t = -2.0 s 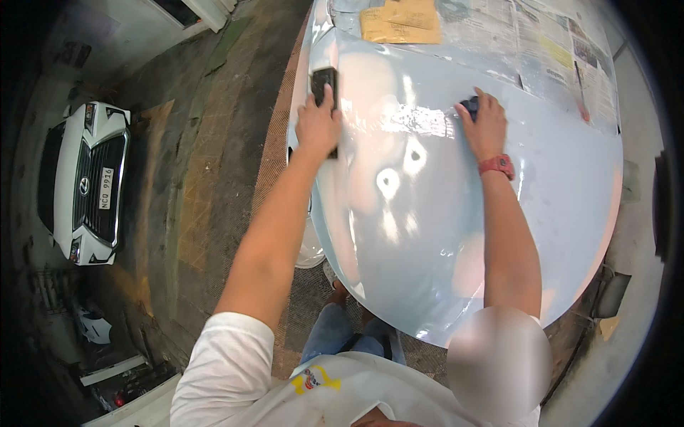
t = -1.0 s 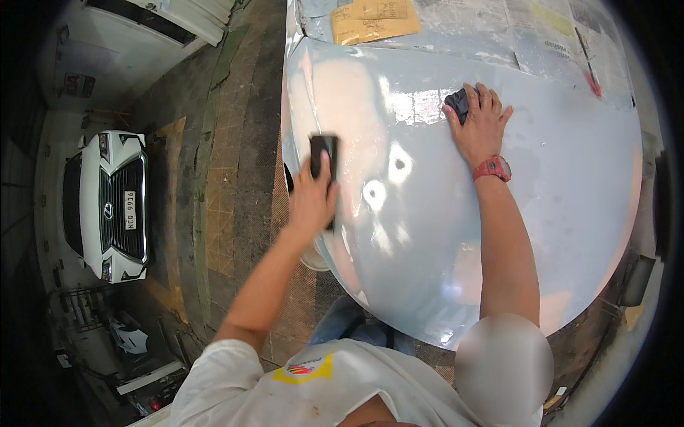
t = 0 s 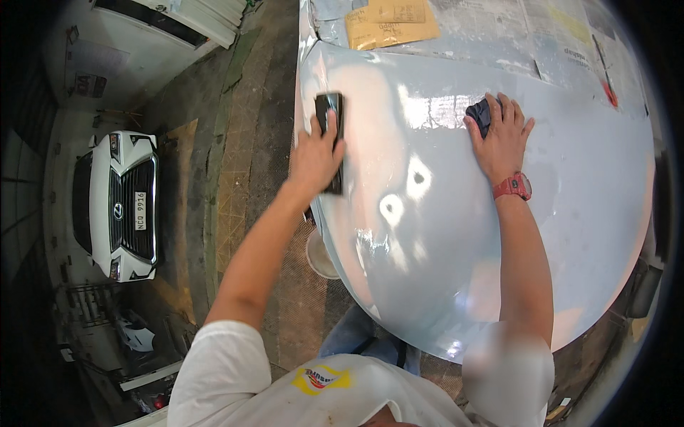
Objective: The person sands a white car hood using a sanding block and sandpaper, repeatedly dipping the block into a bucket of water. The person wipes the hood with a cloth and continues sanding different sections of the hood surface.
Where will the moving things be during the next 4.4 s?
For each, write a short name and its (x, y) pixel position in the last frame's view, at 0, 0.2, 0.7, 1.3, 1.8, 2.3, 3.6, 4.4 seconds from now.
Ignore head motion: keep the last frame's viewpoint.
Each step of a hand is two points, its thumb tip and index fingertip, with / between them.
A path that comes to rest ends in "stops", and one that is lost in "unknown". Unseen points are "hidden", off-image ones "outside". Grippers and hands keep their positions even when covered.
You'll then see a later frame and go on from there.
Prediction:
black sanding block with sandpaper: (329, 144) (312, 103) (303, 92) (328, 129) (334, 170) (329, 152) (331, 142) (325, 164)
left hand: (338, 133)/(326, 104) (328, 102)/(314, 76) (318, 85)/(301, 63) (336, 125)/(319, 96) (342, 162)/(330, 130) (338, 144)/(325, 113) (340, 136)/(326, 104) (333, 161)/(319, 129)

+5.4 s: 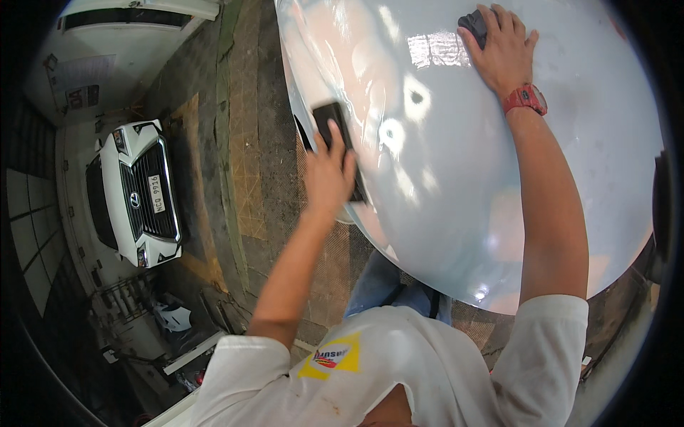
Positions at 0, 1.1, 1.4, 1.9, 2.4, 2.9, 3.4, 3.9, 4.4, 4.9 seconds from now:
black sanding block with sandpaper: (340, 153) (330, 113) (301, 59) (324, 102) (328, 83) (305, 45) (318, 56) (332, 69) (340, 98) (324, 49)
dark blue cloth: (474, 28) (475, 29) (475, 29) (478, 32) (480, 33) (474, 30) (481, 32) (486, 32) (515, 37) outside
left hand: (347, 148)/(326, 117) (338, 105)/(321, 74) (305, 47)/(280, 25) (332, 84)/(311, 54) (334, 60)/(314, 31) (315, 30)/(295, 5) unknown

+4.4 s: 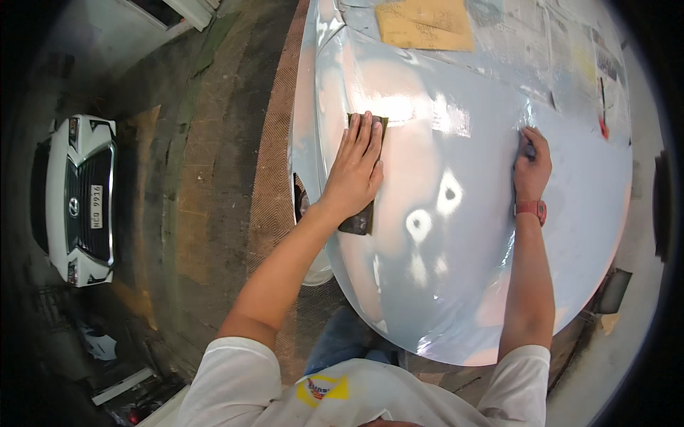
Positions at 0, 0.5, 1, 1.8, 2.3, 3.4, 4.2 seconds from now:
black sanding block with sandpaper: (361, 173) (350, 112) (326, 108) (353, 161) (352, 163) (308, 101) (331, 185)
dark blue cloth: (527, 147) (378, 33) (499, 108) (499, 112) (497, 111) (489, 108) hidden
left hand: (377, 153)/(376, 113) (366, 100)/(364, 68) (344, 99)/(335, 64) (367, 142)/(367, 103) (365, 144)/(368, 104) (327, 93)/(314, 59) (339, 167)/(336, 126)
right hand: (529, 138)/(530, 132) (361, 37)/(377, 41) (487, 107)/(505, 95) (487, 107)/(507, 97) (486, 107)/(506, 96) (480, 107)/(500, 95) unknown

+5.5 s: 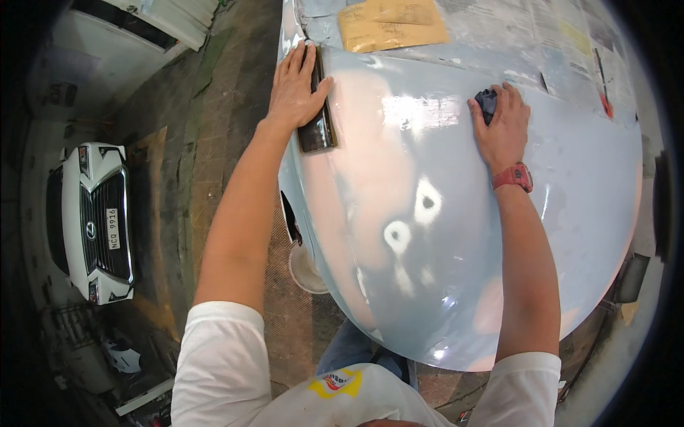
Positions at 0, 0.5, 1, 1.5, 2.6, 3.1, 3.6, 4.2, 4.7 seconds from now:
black sanding block with sandpaper: (312, 98) (320, 163) (319, 134) (307, 110) (298, 144) (303, 166) (299, 179) (311, 211) (324, 184)
left hand: (326, 78)/(308, 45) (332, 143)/(324, 103) (336, 116)/(328, 76) (324, 96)/(313, 59) (310, 133)/(295, 97) (310, 159)/(296, 122) (311, 170)/(294, 134) (319, 196)/(305, 159) (336, 168)/(326, 128)

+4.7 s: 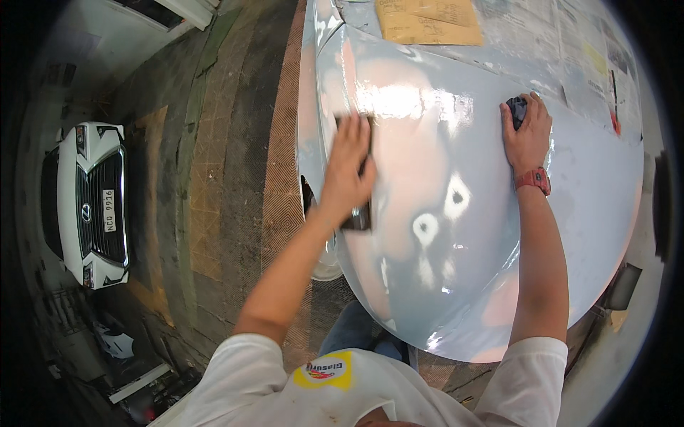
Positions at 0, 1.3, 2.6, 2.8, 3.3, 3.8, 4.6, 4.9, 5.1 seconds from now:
black sanding block with sandpaper: (355, 172) (326, 114) (361, 232) (361, 232) (361, 232) (361, 232) (361, 232) (363, 228) (369, 229)
dark blue cloth: (518, 110) (511, 105) (291, 156) (286, 245) (343, 239) (329, 254) (242, 196) (360, 93) (392, 44)
left hand: (364, 156)/(359, 114) (335, 98)/(321, 61) (236, 301)/(235, 302) (229, 327)/(228, 326) (255, 361)/(255, 361) (252, 339)/(253, 338) (215, 192)/(238, 175) (364, 104)/(363, 78) (395, 67)/(379, 30)
right hand: (505, 104)/(523, 93) (499, 101)/(516, 89) (275, 174)/(292, 147) (280, 244)/(291, 232) (336, 241)/(348, 233) (327, 251)/(330, 251) (257, 217)/(267, 186) (350, 235)/(375, 209) (358, 236)/(370, 207)

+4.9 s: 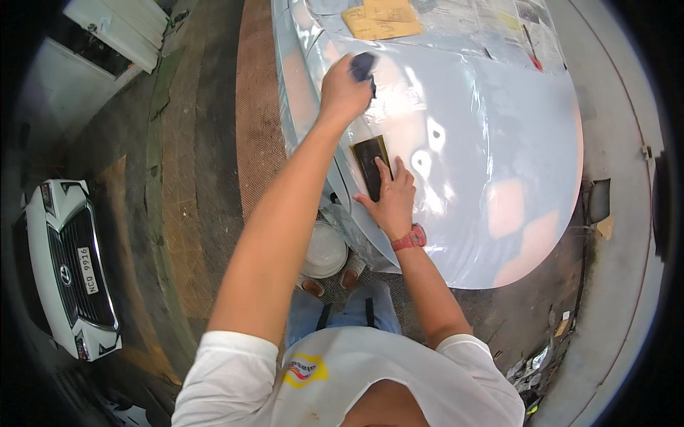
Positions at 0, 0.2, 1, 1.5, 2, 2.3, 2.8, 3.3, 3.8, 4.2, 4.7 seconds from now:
black sanding block with sandpaper: (378, 177) (382, 179) (369, 157) (358, 78) (360, 86) (351, 134) (352, 131) (358, 120) (357, 132) (365, 165) (369, 159)
dark blue cloth: (362, 68) (383, 32) (297, 70) (308, 89) (312, 92) (312, 91) (315, 92) (314, 92) (312, 91) stops
left hand: (367, 75)/(362, 58) (388, 45)/(373, 24) (307, 76)/(302, 59) (323, 126)/(315, 72) (326, 130)/(319, 76) (328, 129)/(319, 74) (329, 130)/(321, 75) (328, 131)/(320, 75) stops
right hand: (368, 189)/(384, 158) (373, 190)/(379, 160) (367, 169)/(362, 139) (347, 86)/(354, 60) (347, 90)/(346, 62) (349, 139)/(342, 106) (353, 133)/(343, 99) (357, 117)/(350, 85) (358, 134)/(345, 100) (364, 167)/(354, 134) (368, 165)/(357, 130)

